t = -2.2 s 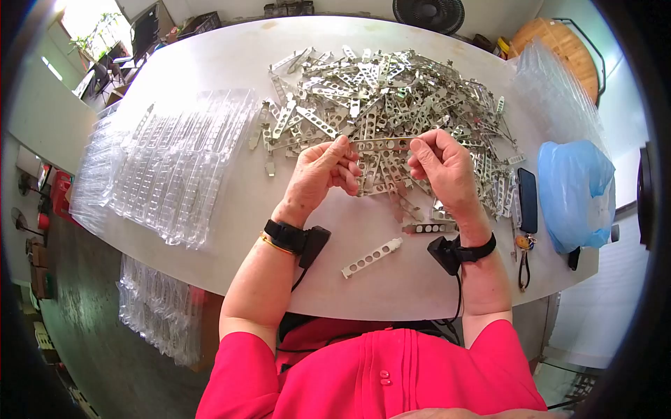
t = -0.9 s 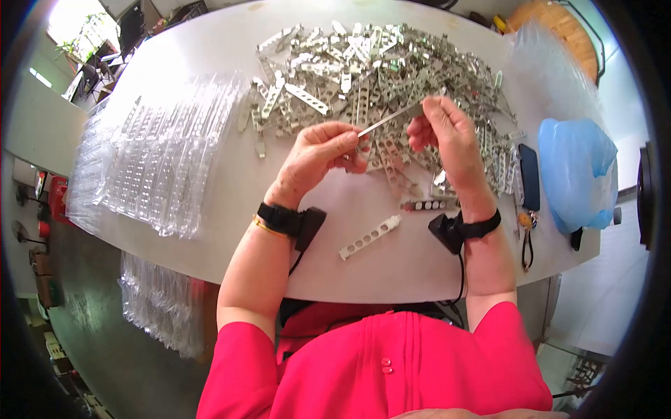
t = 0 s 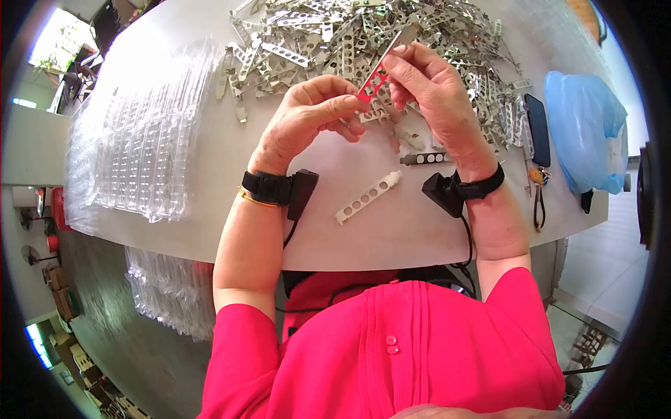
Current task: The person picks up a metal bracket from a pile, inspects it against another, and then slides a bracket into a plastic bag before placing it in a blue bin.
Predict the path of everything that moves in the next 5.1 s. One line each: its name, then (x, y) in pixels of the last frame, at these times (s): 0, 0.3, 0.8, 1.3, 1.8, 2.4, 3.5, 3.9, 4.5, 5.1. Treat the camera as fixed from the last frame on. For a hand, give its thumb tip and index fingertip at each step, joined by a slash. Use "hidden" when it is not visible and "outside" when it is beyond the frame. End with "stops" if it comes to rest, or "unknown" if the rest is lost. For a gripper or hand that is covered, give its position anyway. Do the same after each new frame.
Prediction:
perforated metal bracket: (386, 65) (406, 47) (424, 41) (428, 42) (436, 34) (405, 51) (373, 95) (370, 97) stops
perforated metal bracket: (369, 197) (369, 197) (367, 199) (361, 185) (371, 117) (361, 90) (350, 99) stops
left hand: (354, 99)/(358, 99) (370, 113)/(365, 116) (393, 196)/(368, 179) (379, 169)/(369, 161) (383, 95)/(371, 93) (357, 77)/(349, 71) (333, 76)/(344, 74) stops
right hand: (392, 58)/(389, 66) (415, 41)/(410, 55) (432, 38)/(426, 47) (437, 38)/(432, 47) (445, 30)/(441, 44) (409, 49)/(407, 54) (371, 87)/(370, 89) (369, 92)/(368, 93) stops

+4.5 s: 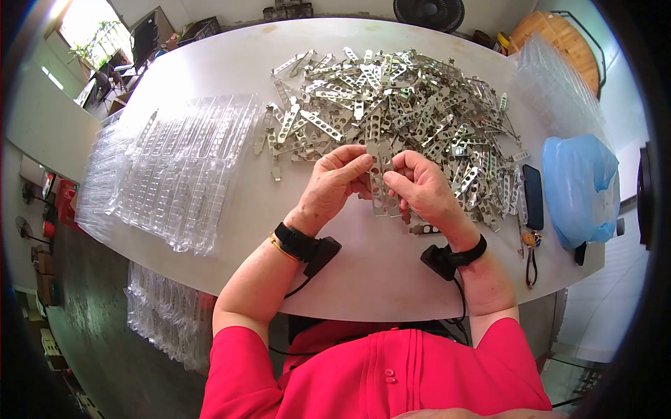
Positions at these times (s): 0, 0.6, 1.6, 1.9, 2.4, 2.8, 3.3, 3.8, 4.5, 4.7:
left hand: (364, 157)/(372, 153) (364, 157)/(373, 154) (364, 157)/(371, 153) (360, 155)/(369, 153) (361, 155)/(370, 156) (364, 156)/(374, 158) (361, 159)/(361, 144) stops

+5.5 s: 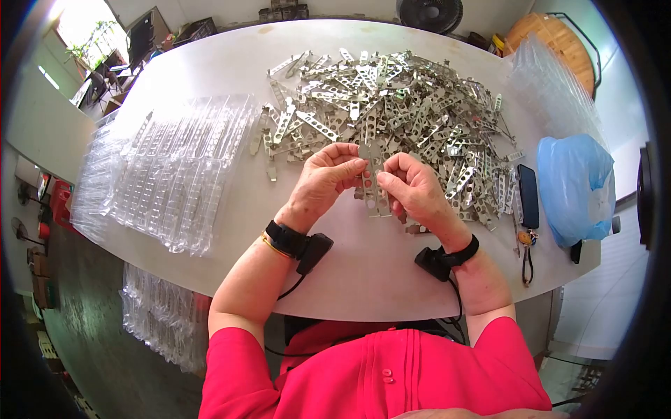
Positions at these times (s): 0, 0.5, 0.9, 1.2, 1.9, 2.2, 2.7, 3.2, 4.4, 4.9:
left hand: (358, 159)/(359, 148) (357, 159)/(359, 149) (358, 160)/(359, 149) (357, 159)/(359, 149) (358, 160)/(360, 149) (358, 160)/(360, 150) (356, 157)/(357, 152) (363, 164)/(367, 161) (360, 163)/(359, 157) (362, 163)/(364, 159)

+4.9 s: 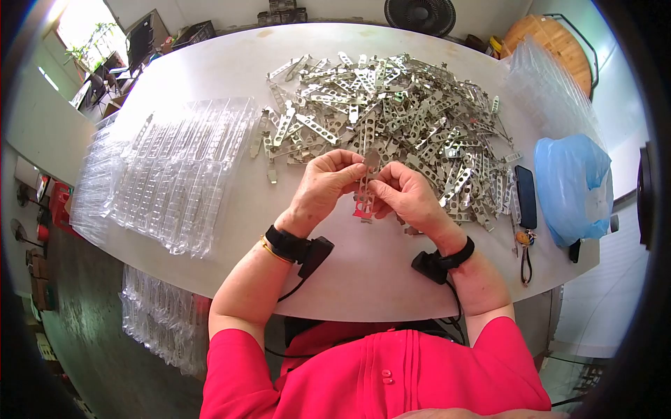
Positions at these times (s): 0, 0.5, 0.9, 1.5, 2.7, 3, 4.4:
perforated metal bracket: (370, 186) (370, 186) (372, 185) (370, 187) (389, 165) (395, 157) (381, 150)
perforated metal bracket: (363, 184) (368, 186) (370, 185) (369, 187) (387, 161) (393, 153) (381, 148)
left hand: (362, 165)/(363, 161) (365, 167)/(368, 166) (374, 173)/(374, 168) (372, 175)/(373, 170) (368, 173)/(364, 145) (373, 177)/(368, 146) (356, 157)/(356, 146)
right hand: (373, 182)/(375, 186) (370, 184)/(374, 190) (372, 183)/(374, 185) (370, 186)/(375, 193) (417, 146)/(412, 147) (426, 141)/(422, 142) (403, 155)/(408, 150)

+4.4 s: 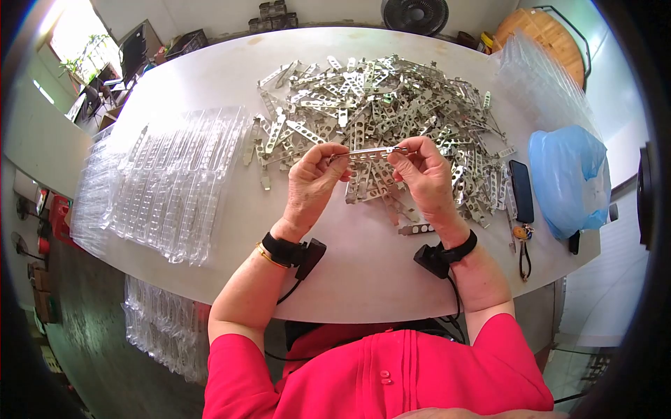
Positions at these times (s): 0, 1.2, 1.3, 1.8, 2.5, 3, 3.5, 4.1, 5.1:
perforated metal bracket: (370, 153) (373, 163) (373, 163) (369, 168) (380, 170) (376, 196) (377, 205) (379, 184) (373, 195)
perforated metal bracket: (370, 151) (373, 161) (373, 161) (369, 166) (379, 169) (375, 195) (376, 203) (378, 183) (372, 194)
left hand: (345, 160)/(346, 150) (353, 170)/(344, 144) (353, 171)/(346, 148) (357, 175)/(357, 165) (366, 181)/(368, 176) (372, 199)/(380, 201) (376, 202)/(385, 205) (375, 193)/(379, 196) (372, 196)/(377, 199)
right hand: (392, 156)/(397, 151) (384, 165)/(390, 161) (383, 166)/(389, 162) (380, 171)/(384, 164) (386, 167)/(387, 156) (383, 183)/(382, 165) (382, 188)/(382, 172) (406, 167)/(407, 156) (580, 185)/(583, 184)

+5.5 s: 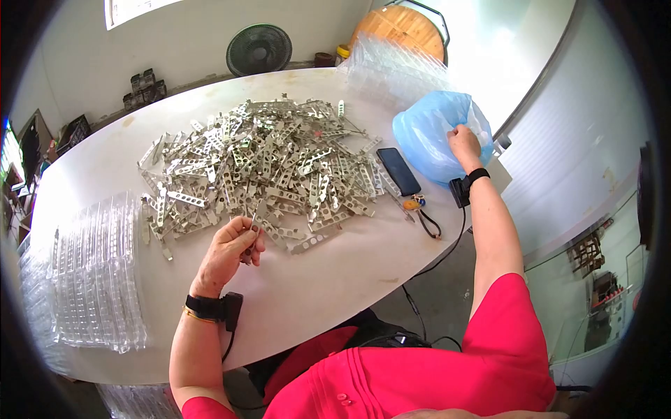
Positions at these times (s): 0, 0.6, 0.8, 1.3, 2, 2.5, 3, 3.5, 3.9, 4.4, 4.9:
perforated metal bracket: (253, 230) (252, 231) (253, 230) (256, 228) (249, 228) (256, 232) (257, 234) (238, 219) (239, 221) (223, 213) (231, 217)
perforated metal bracket: (252, 230) (251, 231) (251, 230) (255, 228) (248, 228) (255, 232) (256, 234) (238, 219) (238, 221) (222, 213) (230, 217)
small clear plastic bag: hidden hidden (467, 123) (454, 96) (280, 166) (267, 188) (277, 187) (285, 156) (283, 162) (288, 172) (294, 161)
left hand: (253, 231)/(259, 232) (254, 231)/(259, 231) (253, 231)/(258, 231) (254, 230)/(258, 231) (247, 230)/(254, 227) (255, 234)/(263, 234) (257, 235)/(264, 236) (240, 220)/(248, 218) (236, 220)/(244, 219) (220, 216)/(226, 210) (227, 218)/(234, 216)
right hand: (449, 134)/(454, 136) (462, 137)/(467, 134) (465, 132)/(470, 132) (461, 101)/(461, 108) (280, 156)/(289, 166) (270, 171)/(276, 180) (286, 155)/(284, 162) (279, 184)/(281, 189) (275, 192)/(276, 194) (268, 200)/(268, 198) (278, 180)/(276, 185)

